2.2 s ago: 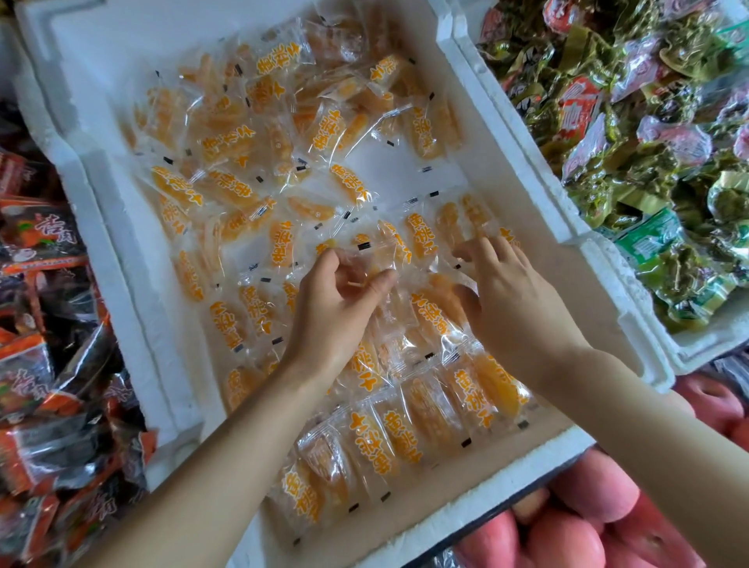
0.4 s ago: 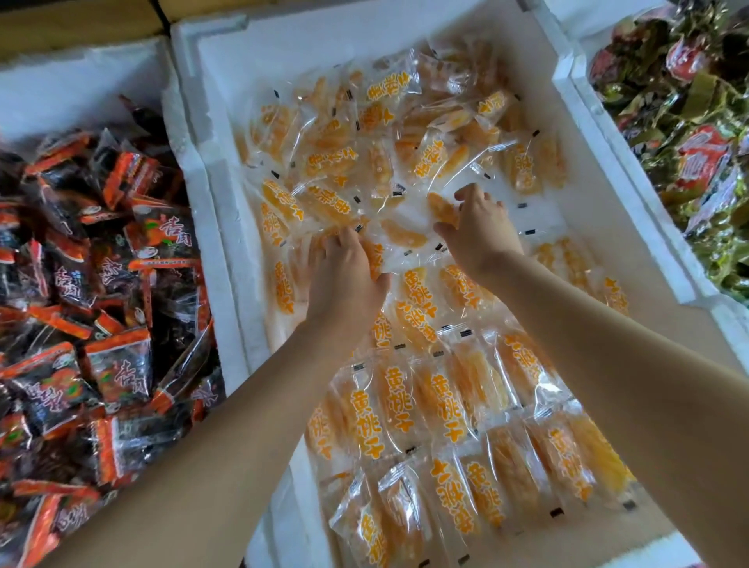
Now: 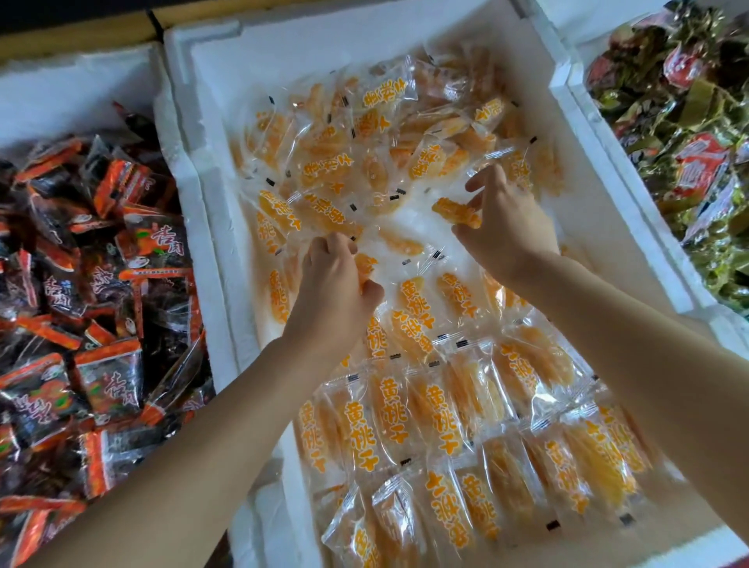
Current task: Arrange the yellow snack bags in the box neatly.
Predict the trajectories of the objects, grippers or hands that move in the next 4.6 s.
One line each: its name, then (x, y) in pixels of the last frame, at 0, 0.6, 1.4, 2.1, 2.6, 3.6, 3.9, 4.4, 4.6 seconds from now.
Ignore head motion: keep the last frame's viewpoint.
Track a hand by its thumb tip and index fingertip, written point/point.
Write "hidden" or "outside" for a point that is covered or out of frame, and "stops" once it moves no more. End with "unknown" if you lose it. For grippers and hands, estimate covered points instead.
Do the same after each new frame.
clear yellow dried-peach snack bag: (456, 212) (412, 300) stops
clear yellow dried-peach snack bag: (364, 267) (356, 288) (334, 283) (297, 340) stops
clear yellow dried-peach snack bag: (427, 162) (427, 162) (427, 162) (427, 162) (427, 162) (427, 162) (427, 162) (427, 162) (439, 173)
left hand: (368, 276)/(351, 244) (389, 281)/(361, 274) (327, 278)/(325, 278) (264, 379)/(272, 344) (398, 385)/(405, 354) (541, 316)/(538, 274) (528, 302)/(528, 273) (445, 194)/(416, 144) (449, 185)/(417, 157)
right hand: (459, 219)/(472, 183) (398, 310)/(424, 285) (328, 305)/(333, 307) (289, 340)/(314, 304) (504, 339)/(515, 293) (582, 254)/(596, 251) (584, 264)/(582, 245) (535, 197)/(552, 166) (503, 188)/(533, 170)

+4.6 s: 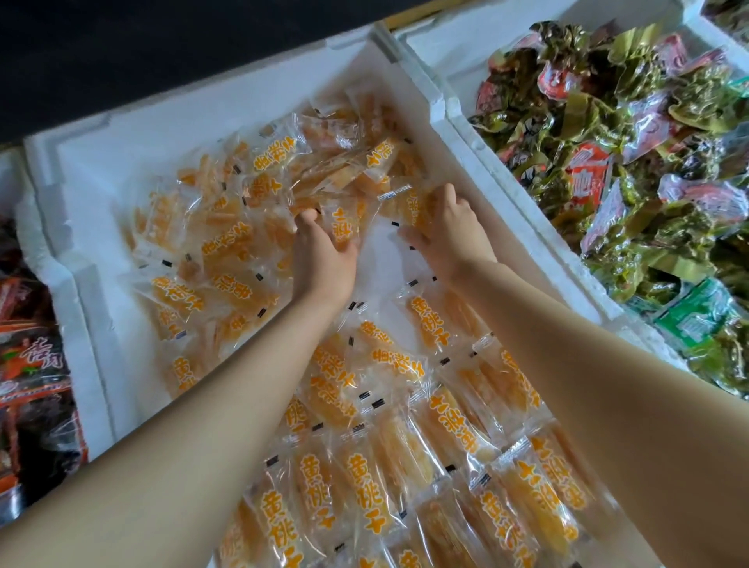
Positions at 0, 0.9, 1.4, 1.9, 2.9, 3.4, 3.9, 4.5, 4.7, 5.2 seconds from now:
clear yellow dried-peach snack bag: (341, 223) (294, 326) (303, 377) (314, 379) stops
clear yellow dried-peach snack bag: (415, 211) (415, 254) (415, 254) (406, 265) (412, 245) (402, 309) (415, 323) stops
clear yellow dried-peach snack bag: hidden hidden hidden hidden (288, 273) (240, 382) hidden hidden hidden (258, 418)
left hand: (352, 233)/(317, 210) (294, 311)/(286, 334) (320, 379)/(294, 333) (317, 315)/(318, 279) (330, 279)/(305, 262) (266, 361)/(234, 340) (278, 406)/(264, 346) (321, 376)/(318, 324) (358, 385)/(361, 345) (407, 434)/(402, 379)
right hand: (408, 226)/(435, 203) (391, 291)/(380, 251) (381, 340)/(380, 295) (410, 276)/(400, 247) (397, 250)/(409, 209) (382, 307)/(393, 270) (296, 374)/(295, 312) (335, 283)/(348, 252) (392, 314)/(395, 271) (453, 394)/(464, 348)

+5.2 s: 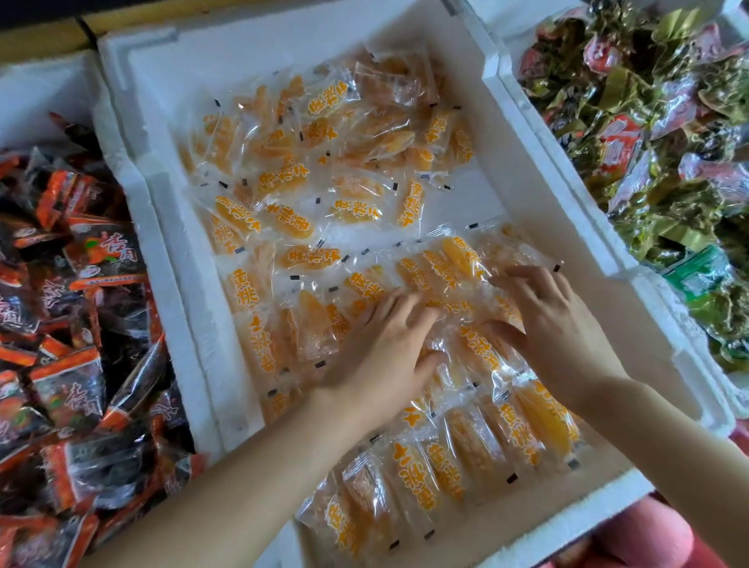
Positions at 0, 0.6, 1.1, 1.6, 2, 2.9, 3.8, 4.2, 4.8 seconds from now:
clear yellow dried-peach snack bag: (366, 287) (366, 287) (366, 287) (366, 287) (366, 287) (366, 287) (373, 303) stops
left hand: (440, 352)/(436, 309) (427, 371)/(415, 326) (427, 361)/(423, 316) (428, 372)/(418, 330) (423, 371)/(417, 330) (349, 343)/(338, 310) (347, 280)/(348, 270) (322, 272)/(320, 246) (275, 226)/(300, 207)
right hand: (483, 321)/(493, 286) (422, 308)/(420, 278) (455, 255)/(475, 242) (467, 337)/(490, 312) (494, 426)/(463, 336) (353, 294)/(367, 254) (373, 266)/(350, 245) (371, 236)/(355, 204) (344, 233)/(349, 181)

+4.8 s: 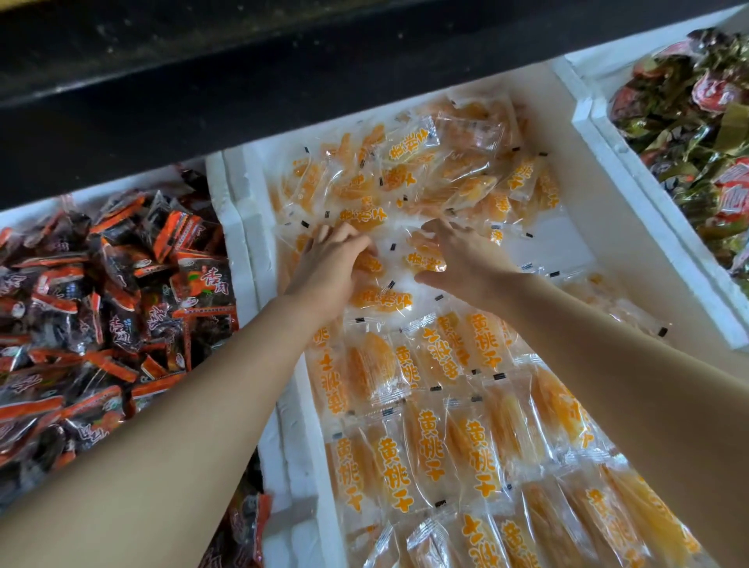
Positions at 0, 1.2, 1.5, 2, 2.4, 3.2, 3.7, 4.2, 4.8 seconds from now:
clear yellow dried-peach snack bag: (426, 258) (481, 251) (498, 373) outside (534, 524) (541, 539) (537, 556) outside outside
clear yellow dried-peach snack bag: (363, 217) (389, 242) (401, 358) outside hidden hidden hidden hidden outside
left hand: (349, 263)/(373, 246) (401, 246)/(382, 232) (433, 364)/(401, 343) outside/(426, 514) outside/(468, 517) outside/(455, 535) outside/(441, 546) outside/(453, 544) (453, 412)/(435, 389)
right hand: (415, 273)/(423, 222) (460, 268)/(486, 214) (452, 408)/(491, 349) outside/(489, 530) (521, 538)/(532, 526) (516, 541)/(523, 525) outside/(537, 535) (486, 547)/(484, 494) (528, 398)/(517, 368)

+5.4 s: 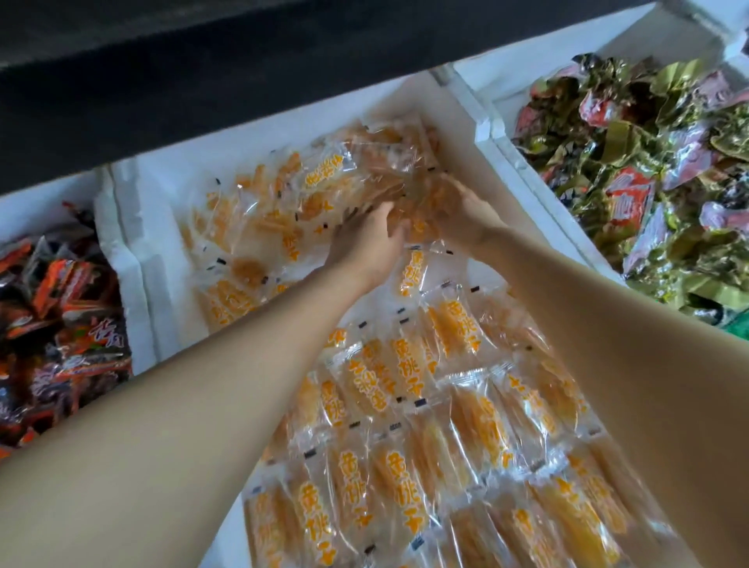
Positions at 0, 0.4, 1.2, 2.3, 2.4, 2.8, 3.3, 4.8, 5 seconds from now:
clear yellow dried-peach snack bag: (412, 223) (403, 231) (386, 302) (420, 498) (457, 523) outside (525, 564) stops
clear yellow dried-peach snack bag: (433, 197) (439, 203) (491, 307) (533, 564) (530, 556) (523, 534) (521, 558) hidden hidden
bunch of clear yellow snack bags: hidden hidden hidden (410, 316) (410, 316) (410, 316) (410, 316) (402, 276) (396, 275)
clear yellow dried-peach snack bag: hidden hidden hidden (467, 284) (467, 284) (467, 284) (467, 284) (434, 245) (421, 246)
left hand: (405, 219)/(390, 195) (417, 236)/(392, 225) (395, 286)/(384, 296) (433, 491)/(421, 465) (464, 513)/(449, 481) outside/(479, 465) outside/(461, 507) (415, 281)/(399, 275) (414, 286)/(395, 276)
right hand: (422, 207)/(430, 175) (404, 205)/(427, 200) (467, 319)/(481, 297) (497, 518)/(470, 468) (502, 527)/(483, 505) (509, 515)/(517, 510) (508, 529)/(523, 504) (423, 253)/(461, 258) (413, 256)/(447, 256)

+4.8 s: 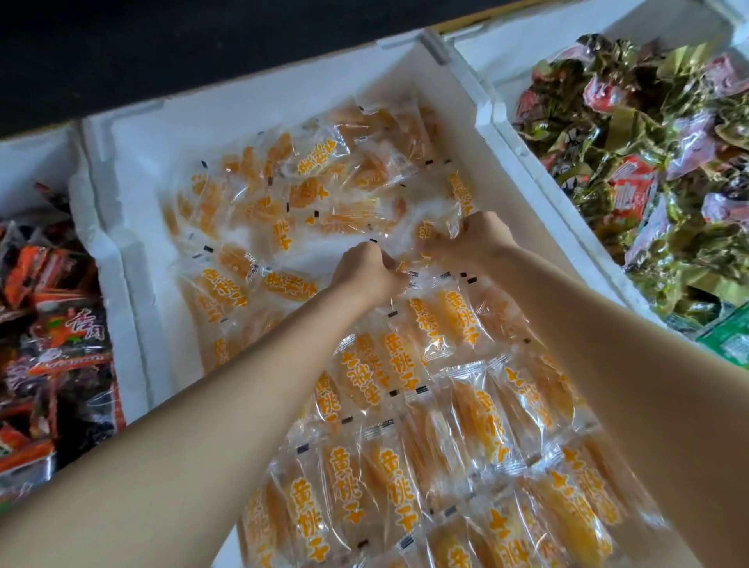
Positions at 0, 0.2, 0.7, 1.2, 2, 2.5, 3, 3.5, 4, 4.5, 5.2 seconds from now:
bunch of clear yellow snack bags: (398, 267) (391, 266) (363, 226) (371, 216) (472, 433) (539, 507) (548, 507) (556, 512) (564, 516) (569, 512) (594, 530)
clear yellow dried-peach snack bag: (431, 234) (417, 235) (409, 235) (431, 208) (628, 514) (653, 500) (639, 515) (639, 528) (631, 528) (664, 469) (675, 480)
left hand: (410, 272)/(395, 265) (410, 277)/(390, 266) (371, 227)/(361, 227) (412, 198)/(383, 218) (499, 398)/(474, 386) (552, 455)/(533, 450) (558, 469)/(524, 448) (568, 479)/(528, 452) (576, 485)/(538, 463) (588, 482)/(543, 460) (611, 496)/(557, 482)
right hand: (419, 243)/(459, 249) (409, 246)/(444, 246) (406, 242)/(427, 245) (412, 185)/(426, 201) (593, 494)/(602, 443) (599, 501)/(609, 460) (597, 516)/(612, 462) (602, 502)/(617, 443) (599, 540)/(594, 463) (703, 459)/(695, 462) (652, 466)/(635, 434)

